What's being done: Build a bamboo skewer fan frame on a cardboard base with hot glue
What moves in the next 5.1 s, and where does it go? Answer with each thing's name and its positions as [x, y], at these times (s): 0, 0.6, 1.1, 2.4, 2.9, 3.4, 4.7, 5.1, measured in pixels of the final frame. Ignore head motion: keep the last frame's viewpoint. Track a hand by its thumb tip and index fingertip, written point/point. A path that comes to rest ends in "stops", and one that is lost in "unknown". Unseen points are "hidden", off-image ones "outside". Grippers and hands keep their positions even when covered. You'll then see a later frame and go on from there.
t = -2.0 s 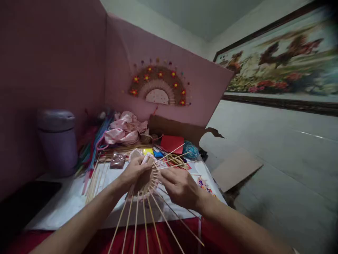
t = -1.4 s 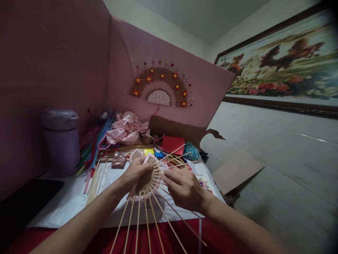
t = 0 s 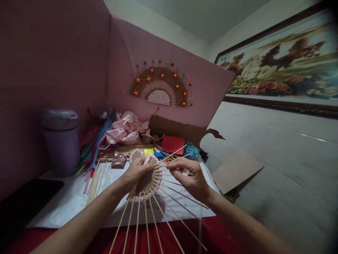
cardboard fan frame with bamboo skewers: [147, 183] [148, 183] [148, 183] [148, 182] [142, 174] [139, 169] [143, 172] [144, 172]
single bamboo skewer: [175, 169] [177, 167] [177, 165] [179, 160] [208, 149] [184, 167] [192, 181] [192, 181]
left hand: [156, 166]/[156, 165] [156, 166]/[156, 166] [156, 167]/[157, 166] [156, 166]/[156, 166] [149, 158]/[147, 158] [144, 153]/[144, 154] [152, 158]/[150, 158] [152, 159]/[149, 158]
right hand: [172, 169]/[167, 169] [172, 167]/[169, 167] [169, 165]/[166, 166] [178, 161]/[177, 160] [202, 149]/[201, 146] [189, 173]/[186, 172] [208, 199]/[209, 188] [207, 197]/[207, 190]

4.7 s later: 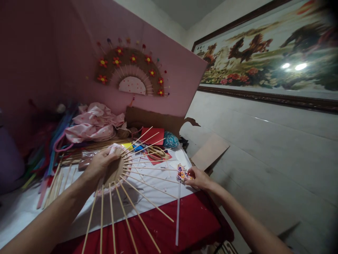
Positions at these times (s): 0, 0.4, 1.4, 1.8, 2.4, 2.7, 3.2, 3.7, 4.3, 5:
cardboard fan frame with bamboo skewers: [116, 171] [116, 172] [113, 169] [113, 170] [112, 173] [123, 183] [128, 192] stops
floral patterned hot glue gun: [184, 175] [183, 175] [187, 171] [184, 167] [198, 160] [197, 148] [160, 165] [156, 164] stops
right hand: [186, 183]/[187, 173] [185, 181]/[185, 175] [190, 178]/[190, 176] [184, 178]/[185, 173] [199, 162]/[196, 162] [194, 153]/[190, 154] [157, 173]/[171, 182] [152, 175]/[162, 179] [151, 172]/[165, 178] [151, 170]/[169, 175]

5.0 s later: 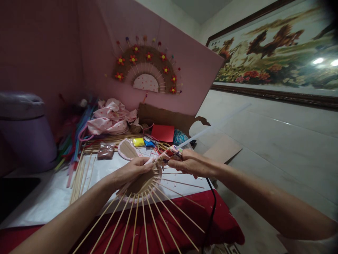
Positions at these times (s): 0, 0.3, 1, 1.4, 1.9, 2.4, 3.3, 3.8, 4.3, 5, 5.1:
floral patterned hot glue gun: [172, 155] [172, 154] [172, 156] [174, 153] [176, 153] [178, 162] [182, 181] [176, 153] [174, 160] [171, 161] [171, 161]
left hand: [155, 163]/[160, 170] [155, 163]/[159, 171] [155, 163]/[160, 167] [155, 164]/[158, 168] [155, 164]/[158, 169] [154, 162]/[156, 169] [152, 161]/[153, 168] [153, 162]/[155, 168] stops

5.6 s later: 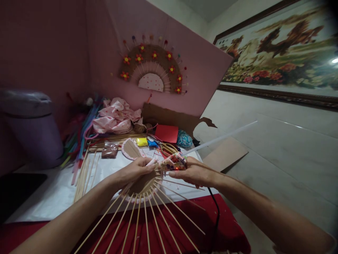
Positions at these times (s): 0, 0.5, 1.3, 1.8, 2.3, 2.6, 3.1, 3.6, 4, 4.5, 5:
right hand: [170, 173]/[180, 176] [169, 171]/[173, 175] [169, 172]/[177, 177] [170, 171]/[179, 177] [170, 173]/[174, 176] [172, 172]/[174, 174] [174, 173]/[176, 176] [172, 172]/[173, 173] [173, 171]/[171, 171] [173, 172]/[173, 173] [174, 173]/[181, 179]

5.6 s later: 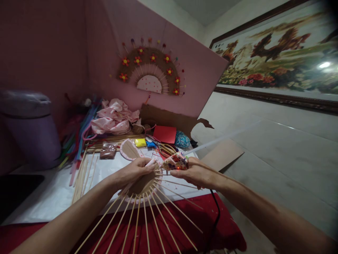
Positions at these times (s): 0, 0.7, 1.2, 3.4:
cardboard fan frame with bamboo skewers: [143, 183] [143, 183] [143, 183] [126, 160]
floral patterned hot glue gun: [175, 163] [177, 163] [176, 163] [202, 181]
left hand: [158, 165]/[159, 170] [157, 165]/[159, 170] [157, 164]/[159, 169] [134, 143]/[137, 144]

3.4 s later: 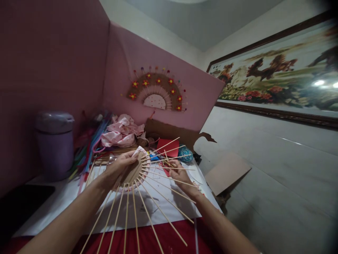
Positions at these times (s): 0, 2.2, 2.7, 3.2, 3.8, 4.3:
cardboard fan frame with bamboo skewers: [133, 173] [142, 185] [143, 188] [143, 189] [143, 185] [145, 188]
left hand: [142, 156]/[144, 158] [153, 168]/[154, 172] [154, 169]/[154, 175] [156, 170]/[155, 176] [153, 167]/[153, 171] [155, 169]/[155, 173]

